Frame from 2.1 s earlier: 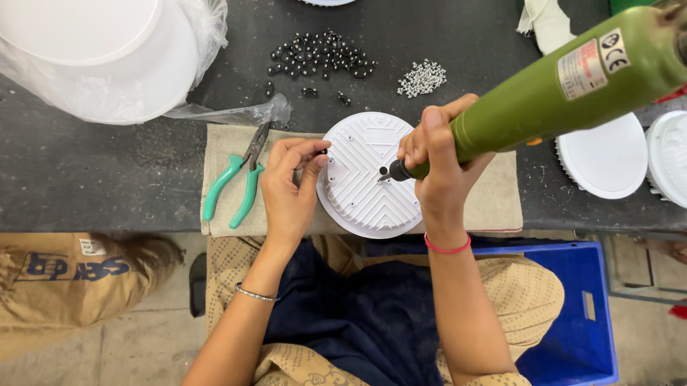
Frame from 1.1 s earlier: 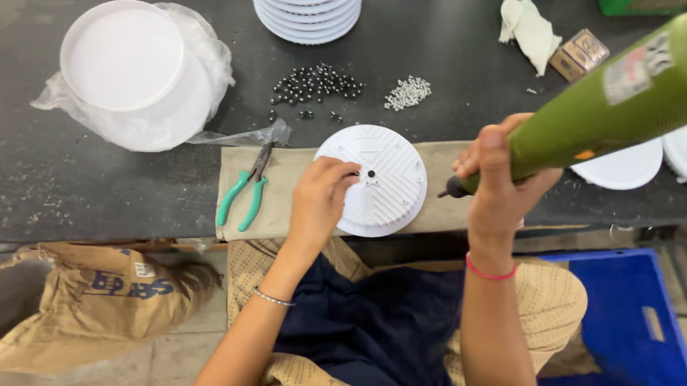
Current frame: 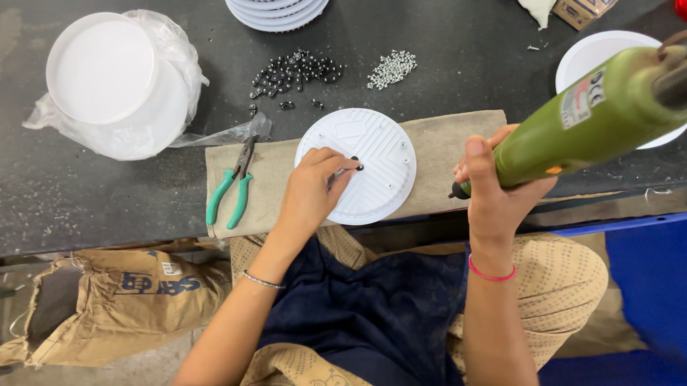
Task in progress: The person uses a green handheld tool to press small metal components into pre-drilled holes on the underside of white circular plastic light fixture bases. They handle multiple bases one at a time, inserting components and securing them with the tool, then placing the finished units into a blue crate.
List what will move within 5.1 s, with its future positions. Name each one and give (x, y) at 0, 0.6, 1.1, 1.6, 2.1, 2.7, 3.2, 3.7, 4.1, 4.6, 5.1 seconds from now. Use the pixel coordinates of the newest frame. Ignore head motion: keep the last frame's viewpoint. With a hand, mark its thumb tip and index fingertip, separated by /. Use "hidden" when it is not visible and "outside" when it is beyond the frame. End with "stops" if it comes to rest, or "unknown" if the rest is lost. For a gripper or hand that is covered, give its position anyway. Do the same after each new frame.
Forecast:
green electric screwdriver: (569, 127) (508, 54) (498, 67) (499, 64) (485, 74) (496, 72) (495, 69) (452, 83) (494, 36) outside outside
white ribbed light fixture base: (355, 166) (358, 165) (358, 165) (358, 164) (357, 165) (355, 164) (355, 164) (354, 164) (355, 165) (330, 197) (360, 208)
small black cable clamp: (359, 167) (361, 167) (361, 167) (360, 166) (361, 167) (356, 166) (356, 166) (356, 166) (356, 166) (328, 198) hidden
left hand: (349, 174)/(355, 165) (359, 176)/(355, 165) (361, 176)/(357, 166) (361, 175)/(357, 166) (360, 177)/(357, 167) (374, 200)/(337, 138) (377, 200)/(322, 126) (379, 201)/(319, 122) (334, 213)/(320, 203) (303, 237)/(317, 221) (295, 254)/(307, 243)
right hand: (472, 138)/(487, 148) (389, 69)/(400, 95) (383, 83)/(397, 99) (379, 83)/(395, 99) (374, 92)/(387, 105) (378, 88)/(391, 106) (375, 89)/(390, 103) (355, 99)/(367, 107) (446, 97)/(410, 81) (435, 130)/(418, 127) (462, 125)/(436, 125)

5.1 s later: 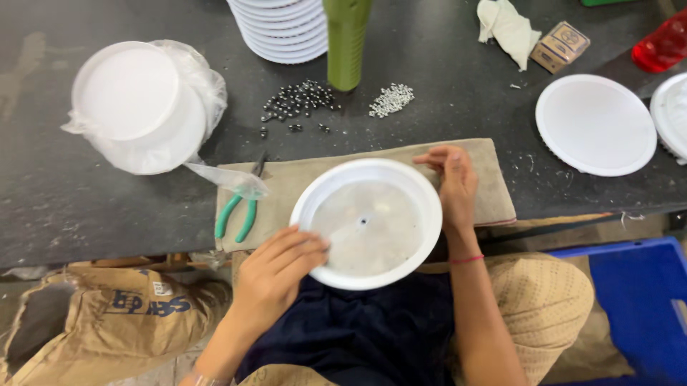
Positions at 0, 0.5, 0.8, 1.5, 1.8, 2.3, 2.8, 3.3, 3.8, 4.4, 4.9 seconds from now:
white ribbed light fixture base: (366, 223) (363, 183) (356, 176) (356, 176) (356, 176) (356, 176) (356, 176) (356, 176) (356, 176) (356, 176) (360, 182)
white round diffuser cover: (127, 91) (127, 91) (127, 91) (228, 150) (307, 213) (316, 197) (314, 213) (363, 251) (363, 243) (364, 195) (365, 184)
left hand: (302, 267)/(314, 257) (310, 210)/(327, 202) (221, 157)/(224, 135) (168, 211)/(166, 199) (232, 250)/(231, 247) (251, 227)/(235, 193) (248, 229)/(250, 218) (292, 259)/(300, 233) (302, 253)/(305, 226) (315, 209)/(308, 182) (332, 210)/(317, 176)
right hand: (457, 151)/(432, 151) (437, 152)/(433, 150) (442, 149)/(438, 148) (436, 160)/(439, 153) (363, 213)/(382, 163) (386, 203)/(378, 193) (391, 217)/(395, 193) (430, 261)/(431, 247) (423, 254)/(427, 237) (421, 199)/(423, 187) (421, 183)/(423, 170)

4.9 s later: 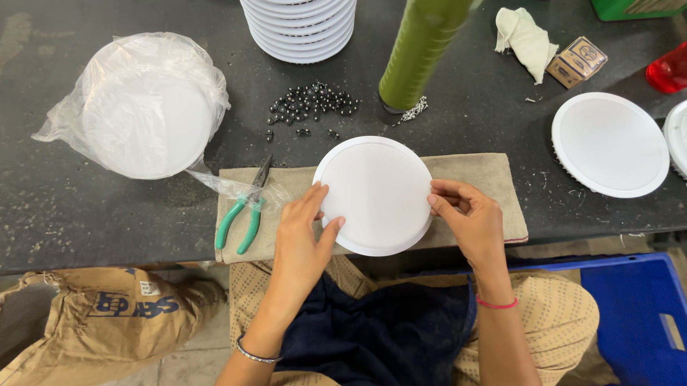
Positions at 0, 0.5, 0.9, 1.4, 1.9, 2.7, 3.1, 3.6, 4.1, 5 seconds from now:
white ribbed light fixture base: (374, 196) (373, 198) (375, 196) (372, 196) (371, 211) (386, 233) (374, 249) stops
white round diffuser cover: (375, 195) (373, 193) (375, 194) (372, 195) (371, 210) (385, 251) hidden hidden hidden hidden
left hand: (340, 221)/(326, 186) (341, 222)/(325, 186) (330, 220)/(315, 182) (320, 207)/(312, 188) (343, 186)/(316, 177) (358, 257)/(375, 227) (345, 271)/(363, 251) (353, 282)/(362, 265) (352, 284)/(362, 266) (357, 281)/(368, 264)
right hand: (432, 196)/(433, 183) (429, 199)/(433, 182) (438, 197)/(440, 185) (454, 218)/(454, 208) (418, 233)/(428, 205) (399, 240)/(416, 202) (402, 252)/(405, 227) (400, 253)/(402, 234) (397, 256)/(402, 237) (402, 253)/(405, 235)

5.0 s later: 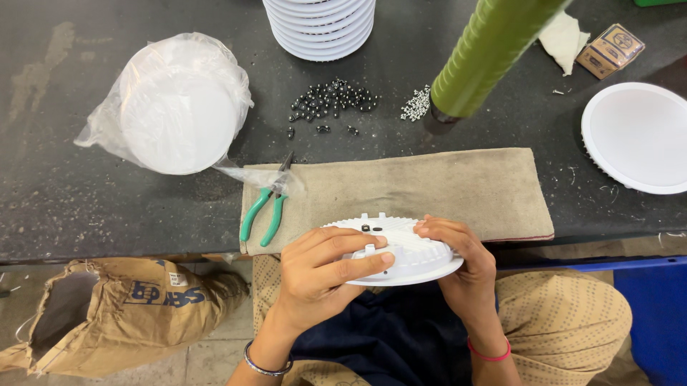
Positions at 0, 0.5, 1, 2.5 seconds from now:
white ribbed light fixture base: (394, 249) (394, 246) (365, 194) (395, 236)
small black cable clamp: (365, 227) (365, 225) hidden (377, 221)
left hand: (376, 275)/(387, 257) (361, 272)/(385, 254) (348, 209)/(338, 184) (387, 258)/(408, 239)
right hand: (422, 248)/(424, 229) (423, 247)/(425, 224) (371, 231)/(430, 185) (415, 131)/(413, 125)

